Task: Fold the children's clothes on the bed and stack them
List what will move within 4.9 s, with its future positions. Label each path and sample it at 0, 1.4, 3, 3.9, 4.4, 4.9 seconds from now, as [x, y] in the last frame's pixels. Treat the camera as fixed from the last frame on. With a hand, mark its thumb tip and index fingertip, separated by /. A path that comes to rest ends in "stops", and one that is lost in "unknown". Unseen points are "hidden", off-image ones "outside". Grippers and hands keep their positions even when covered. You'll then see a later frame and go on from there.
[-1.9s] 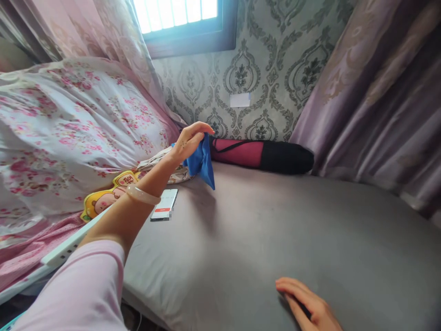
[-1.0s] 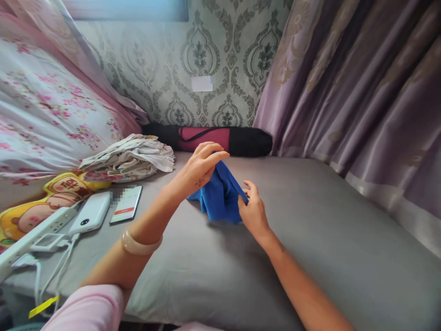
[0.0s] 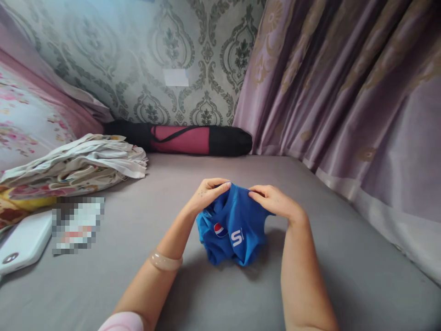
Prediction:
blue Pepsi T-shirt: [233, 225] [247, 222] [223, 174] [221, 178] [222, 172] [220, 171]
left hand: [233, 185]/[234, 188] [227, 206]/[231, 195] unknown
right hand: [247, 192]/[244, 197] [280, 178]/[281, 178] [277, 113]/[275, 109] [265, 123]/[264, 131] [277, 126]/[278, 135] [270, 133]/[276, 139]

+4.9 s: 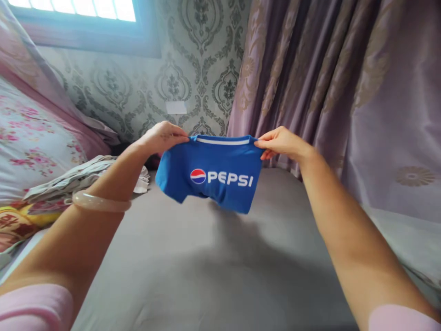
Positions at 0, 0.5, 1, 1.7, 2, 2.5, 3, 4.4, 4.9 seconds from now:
blue Pepsi T-shirt: [214, 177] [216, 181] [218, 191] [223, 181] [225, 181] [218, 198] [219, 251] [217, 238] [213, 239]
right hand: [248, 147]/[253, 152] [245, 150]/[251, 153] [245, 152]/[250, 156] [263, 135]/[257, 138] [273, 137]/[266, 135] [310, 120]/[300, 122] [245, 188]/[243, 192] [230, 185]/[229, 187] [245, 180]/[244, 185]

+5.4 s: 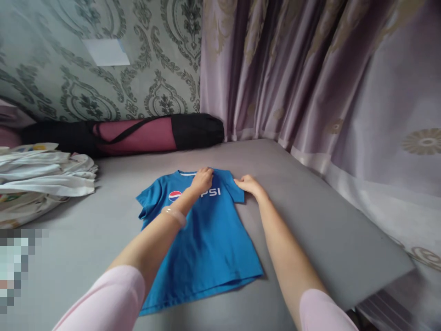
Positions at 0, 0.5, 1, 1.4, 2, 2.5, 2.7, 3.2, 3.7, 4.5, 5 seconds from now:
blue Pepsi T-shirt: [200, 232] [202, 229] [203, 230] [204, 230] [207, 228] [199, 222] [200, 225] [192, 230] [190, 230] [197, 223] [189, 225]
left hand: [211, 175]/[213, 173] [216, 177]/[217, 172] [219, 179]/[217, 171] [221, 180]/[219, 172] [219, 180]/[218, 174] [145, 184]/[143, 181] [139, 190]/[137, 194] [144, 191]/[144, 193] [128, 186]/[133, 185] [116, 199]/[116, 199] unknown

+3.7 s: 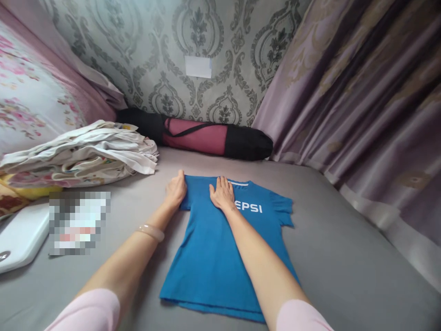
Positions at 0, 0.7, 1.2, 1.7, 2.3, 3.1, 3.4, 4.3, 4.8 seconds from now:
blue Pepsi T-shirt: [224, 239] [234, 234] [225, 234] [230, 238] [232, 238] [232, 240] [232, 239] [233, 243] [230, 241]
left hand: [182, 178]/[184, 177] [173, 187]/[170, 186] unknown
right hand: [211, 184]/[219, 177] [255, 197]/[250, 191] [302, 283]/[305, 297] [299, 292]/[301, 300] [300, 312]/[295, 313] [312, 320]/[298, 311] [304, 307]/[291, 296] outside/[294, 320] [268, 241]/[261, 230]

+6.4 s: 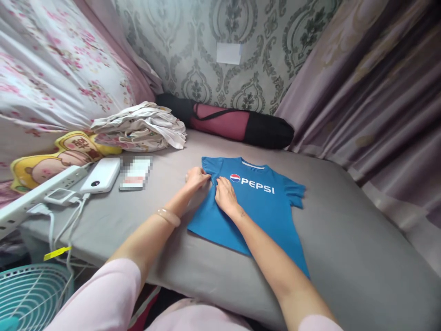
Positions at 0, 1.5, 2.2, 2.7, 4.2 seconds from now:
left hand: [210, 175]/[207, 178] [202, 215]/[194, 223] [192, 218]/[180, 230] [223, 207]/[224, 199] [206, 232]/[209, 212]
right hand: [219, 186]/[217, 179] [211, 188]/[214, 177] [197, 210]/[204, 195] [245, 202]/[239, 196] [281, 182]/[285, 179]

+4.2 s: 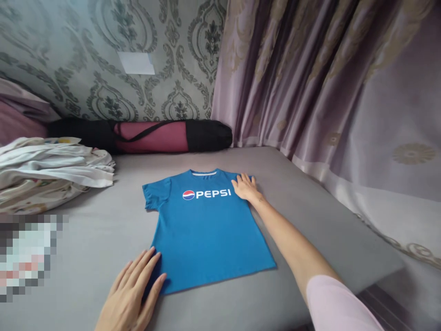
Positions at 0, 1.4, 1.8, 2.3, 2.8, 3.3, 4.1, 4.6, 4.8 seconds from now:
left hand: [163, 281]/[161, 253] [162, 280]/[162, 257] [159, 281]/[161, 258] [157, 285]/[161, 259] [206, 221]/[203, 224] [255, 184]/[251, 182] [234, 165]/[234, 165] unknown
right hand: [232, 181]/[237, 176] [177, 181]/[181, 173] [186, 191]/[189, 180] [228, 269]/[218, 242] [263, 237]/[265, 239] [264, 238]/[261, 240] [258, 250]/[253, 237] [253, 263]/[239, 253] [249, 265]/[241, 257]

